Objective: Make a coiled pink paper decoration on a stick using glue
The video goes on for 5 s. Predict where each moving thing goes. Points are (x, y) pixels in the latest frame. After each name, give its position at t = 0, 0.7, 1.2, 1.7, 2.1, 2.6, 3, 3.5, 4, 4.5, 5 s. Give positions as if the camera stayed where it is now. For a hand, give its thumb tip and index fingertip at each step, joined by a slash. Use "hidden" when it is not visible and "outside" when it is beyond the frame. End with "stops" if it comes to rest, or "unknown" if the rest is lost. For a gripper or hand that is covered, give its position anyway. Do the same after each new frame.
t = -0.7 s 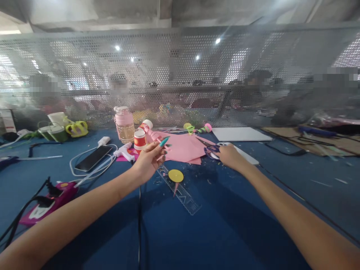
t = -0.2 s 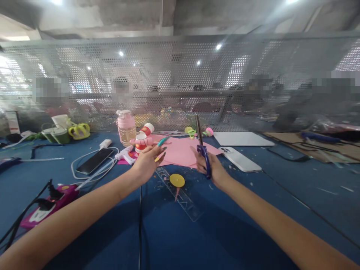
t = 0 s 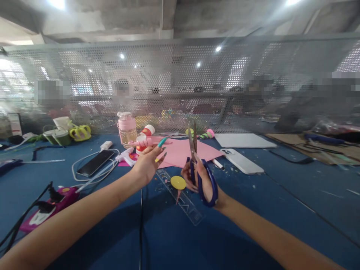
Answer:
blue-handled scissors: (196, 165) (187, 176) (187, 176) (187, 176) (188, 175) (187, 176) (187, 176) (189, 173) (203, 159) (202, 158) (207, 162)
teal paper cone on stick: (162, 143) (170, 148) (171, 150) (172, 151) (174, 151) (174, 151) (173, 151) (170, 149) (169, 153) (171, 158) (177, 164)
coiled pink paper decoration: (143, 143) (150, 149) (149, 151) (150, 152) (150, 152) (151, 153) (151, 153) (151, 153) (155, 150) (167, 146) (175, 151)
left hand: (162, 145)/(159, 143) (171, 150)/(166, 151) (172, 152)/(167, 152) (173, 153)/(168, 154) (173, 153)/(171, 154) (174, 154)/(171, 153) (173, 154)/(170, 153) (171, 152)/(169, 151) (165, 155)/(169, 153) (173, 159)/(171, 159) (178, 166)/(176, 165)
right hand: (197, 161)/(184, 171) (184, 174)/(180, 188) (182, 173)/(180, 187) (182, 174)/(181, 188) (182, 174)/(182, 188) (184, 174)/(182, 189) (182, 174)/(182, 189) (181, 168)/(184, 188) (196, 156)/(205, 167) (199, 161)/(208, 164) (206, 165)/(216, 158)

